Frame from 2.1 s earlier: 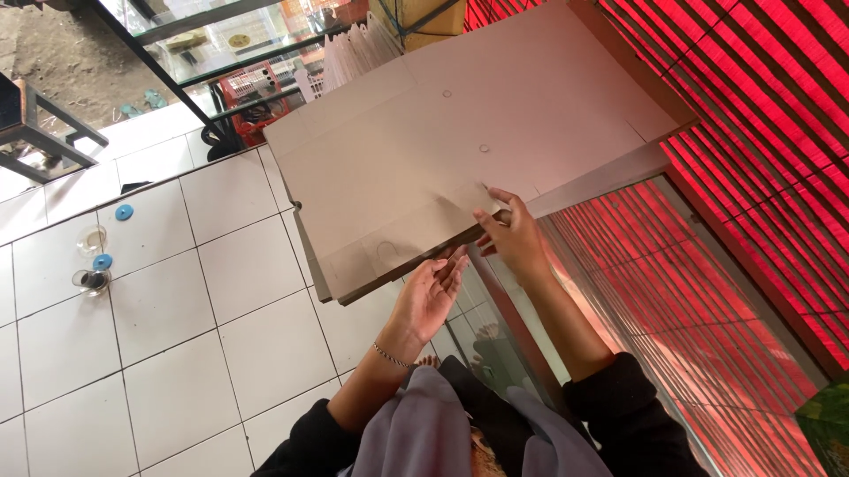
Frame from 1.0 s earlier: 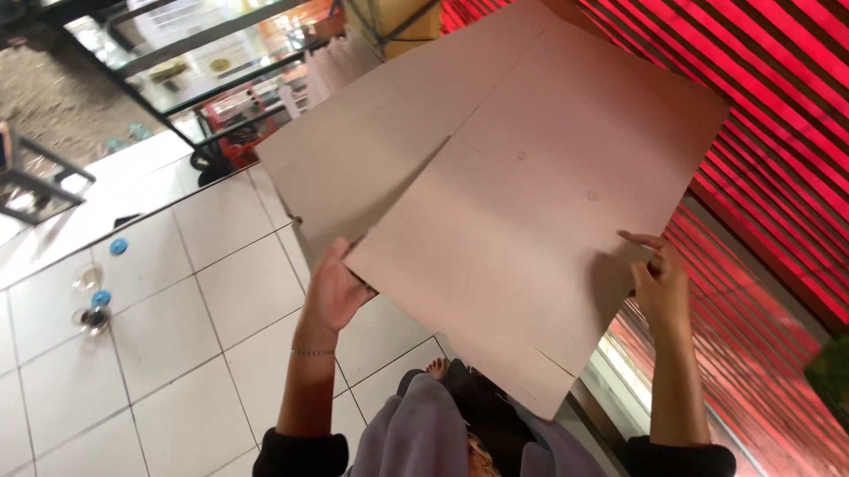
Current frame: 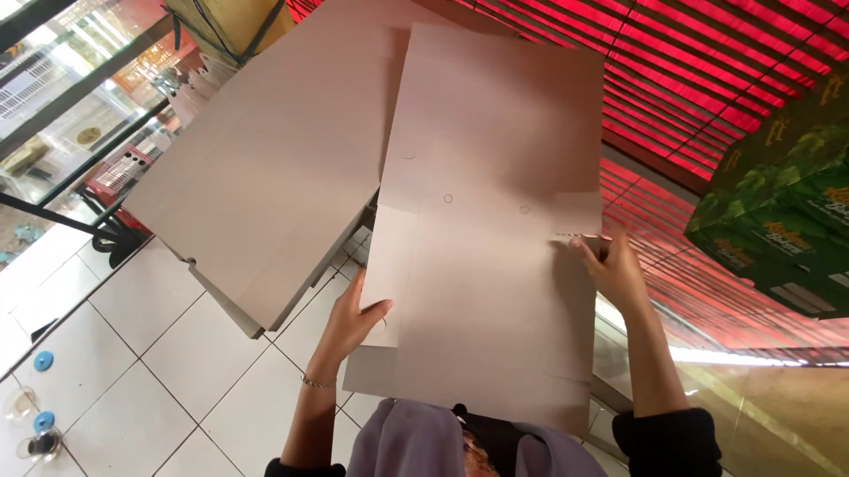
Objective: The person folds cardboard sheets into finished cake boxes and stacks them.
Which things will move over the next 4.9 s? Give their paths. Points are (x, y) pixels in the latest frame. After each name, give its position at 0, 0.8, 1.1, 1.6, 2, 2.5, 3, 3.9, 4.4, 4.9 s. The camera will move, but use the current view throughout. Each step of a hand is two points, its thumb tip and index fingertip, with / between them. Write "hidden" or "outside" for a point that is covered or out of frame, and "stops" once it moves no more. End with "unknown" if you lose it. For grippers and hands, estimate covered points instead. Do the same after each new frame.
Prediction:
cardboard cake box sheet with green printed lid: (486, 225) (502, 219) (545, 176) (545, 151) (539, 151) (540, 155) (538, 151) (531, 160) (531, 187) (527, 180)
left hand: (390, 299)/(378, 268) (389, 324)/(373, 289) (424, 253)/(413, 220) (458, 215)/(443, 193) (454, 219)/(425, 196) (434, 290)/(408, 267) (475, 310)/(479, 275) (487, 317)/(486, 271) (450, 258)/(423, 221) (450, 243)/(437, 209)
right hand: (581, 240)/(602, 225) (592, 227)/(590, 207) (655, 176)/(667, 153) (569, 250)/(599, 214) (590, 309)/(650, 287) (591, 311)/(651, 295) (581, 309)/(602, 292) (614, 318)/(619, 298) (649, 298)/(674, 272) (609, 250)/(641, 226)

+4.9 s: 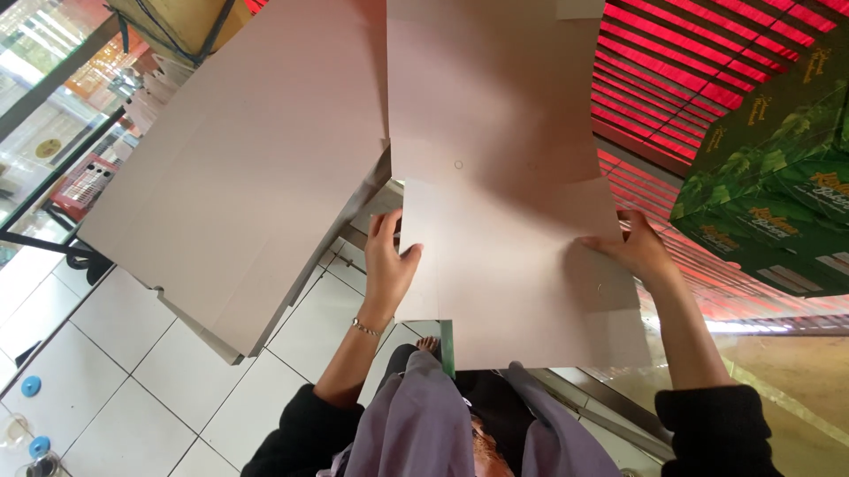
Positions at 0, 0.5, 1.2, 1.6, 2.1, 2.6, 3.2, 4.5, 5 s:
cardboard cake box sheet with green printed lid: (497, 175) (488, 169) (480, 172) (487, 173) (502, 186) (505, 187) (512, 186) (505, 182) (516, 183)
left hand: (421, 246)/(406, 212) (458, 232)/(447, 193) (464, 248)/(451, 209) (470, 246)/(454, 202) (463, 250)/(447, 193) (416, 188)/(396, 174) (429, 173)/(408, 155) (453, 212)/(468, 176) (449, 253)/(476, 219)
right hand: (585, 242)/(617, 214) (548, 238)/(564, 208) (477, 259)/(512, 213) (483, 257)/(518, 214) (516, 267)/(542, 224) (616, 237)/(626, 217) (587, 200)/(616, 173) (531, 209)/(541, 174) (601, 210)/(628, 168)

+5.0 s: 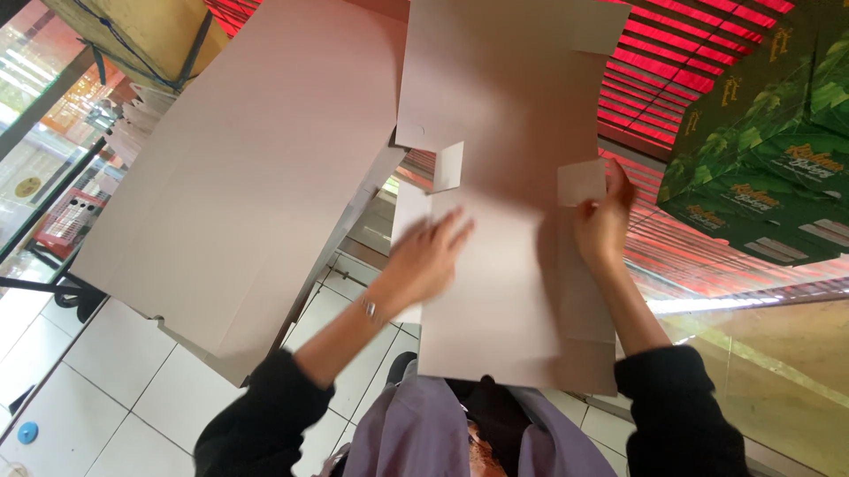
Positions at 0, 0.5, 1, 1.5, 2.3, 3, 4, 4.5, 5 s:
cardboard cake box sheet with green printed lid: (504, 183) (498, 196) (500, 194) (504, 192) (495, 186) (506, 208) (510, 184) (521, 171) (516, 177)
left hand: (445, 259)/(469, 223) (405, 374)/(449, 358) (447, 378)/(452, 349) (443, 319)/(439, 313) (484, 349)/(491, 294) (471, 271)/(475, 236) (428, 229)/(433, 203) (437, 228)/(419, 201) (437, 231)/(412, 209)
right hand: (591, 201)/(612, 157) (532, 418)/(489, 334) (565, 391)/(516, 339) (553, 335)/(553, 322) (490, 353)/(498, 294) (524, 376)/(514, 358) (556, 129)/(569, 125) (539, 130)/(540, 112) (509, 226)/(513, 187)

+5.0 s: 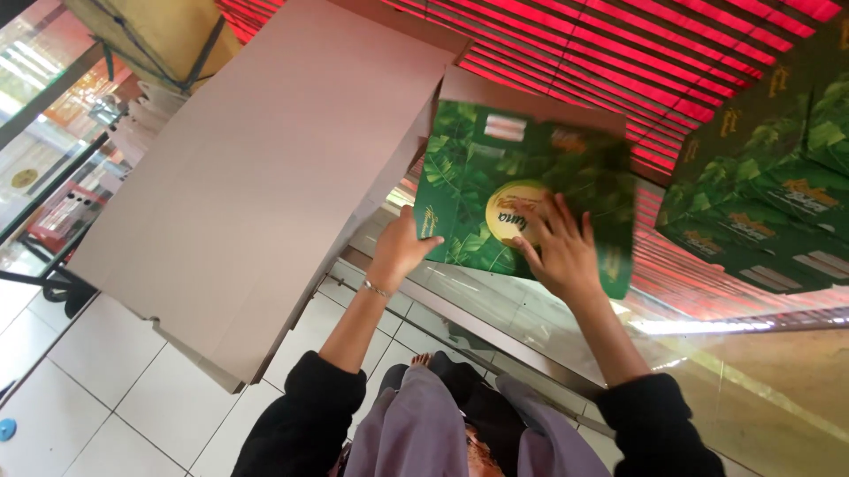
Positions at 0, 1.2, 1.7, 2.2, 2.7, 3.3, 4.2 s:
cardboard cake box sheet with green printed lid: (524, 192) (522, 209) (520, 213) (512, 260) (485, 257) (454, 293) (456, 283)
left hand: (442, 241)/(417, 218) (437, 208)/(403, 182) (415, 209)/(408, 201) (368, 216)/(377, 239) (345, 147)/(362, 180) (197, 310)/(265, 290) (270, 214)/(260, 155)
right hand: (515, 240)/(520, 202) (589, 246)/(636, 220) (591, 235)/(619, 217) (705, 278)/(643, 290) (594, 255)/(620, 236) (576, 258)/(615, 219) (585, 300)/(594, 268)

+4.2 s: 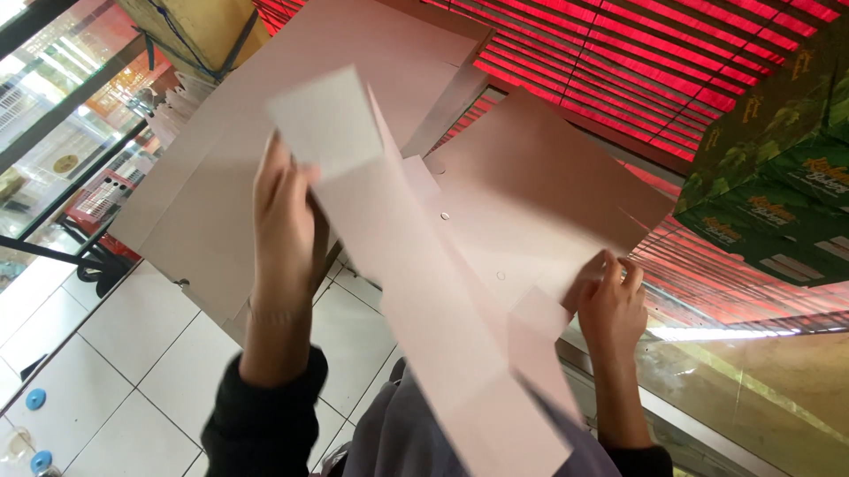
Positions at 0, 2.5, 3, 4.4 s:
cardboard cake box sheet with green printed lid: (471, 252) (547, 162) stops
left hand: (305, 166)/(300, 114) (666, 19)/(672, 12) (474, 209)/(462, 178) (488, 343)/(474, 279)
right hand: (596, 283)/(606, 252) (591, 322)/(571, 308) (603, 357)/(589, 357) (525, 342)/(545, 295)

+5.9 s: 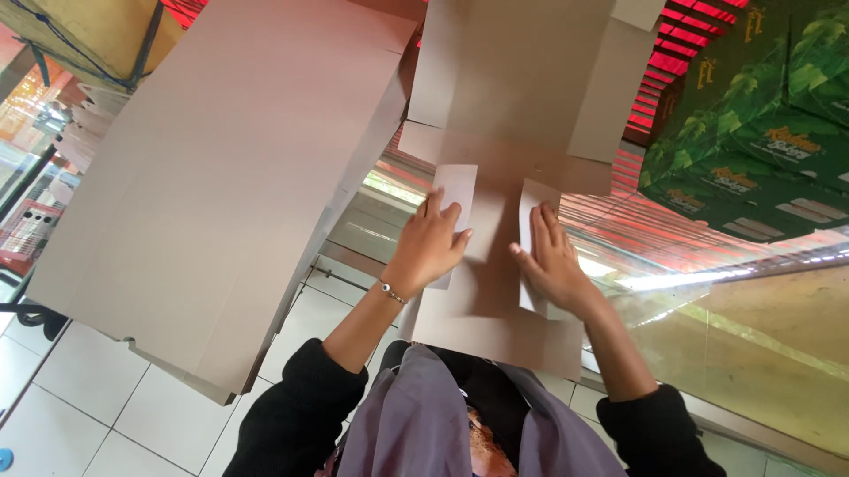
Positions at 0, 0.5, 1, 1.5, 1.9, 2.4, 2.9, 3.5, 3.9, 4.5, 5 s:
cardboard cake box sheet with green printed lid: (507, 162) (498, 157) (499, 167) (501, 178) (507, 166) (507, 162) (506, 159) (502, 163) (490, 166) (503, 238) (509, 225)
left hand: (469, 234)/(453, 215) (458, 235)/(455, 192) (377, 251)/(417, 216) (399, 337)/(425, 335) (372, 318)/(395, 308) (387, 264)/(365, 232) (477, 289)/(497, 255) (471, 300)/(474, 255) (472, 322)/(475, 259) (443, 247)/(461, 224) (436, 272)/(458, 254)
right hand: (514, 248)/(538, 209) (491, 256)/(520, 211) (586, 283)/(593, 229) (500, 401)/(496, 327) (528, 357)/(510, 309) (542, 287)/(539, 270) (531, 285)/(528, 264) (471, 330)/(480, 276) (489, 324)/(498, 259) (521, 428)/(521, 411) (576, 282)/(575, 283)

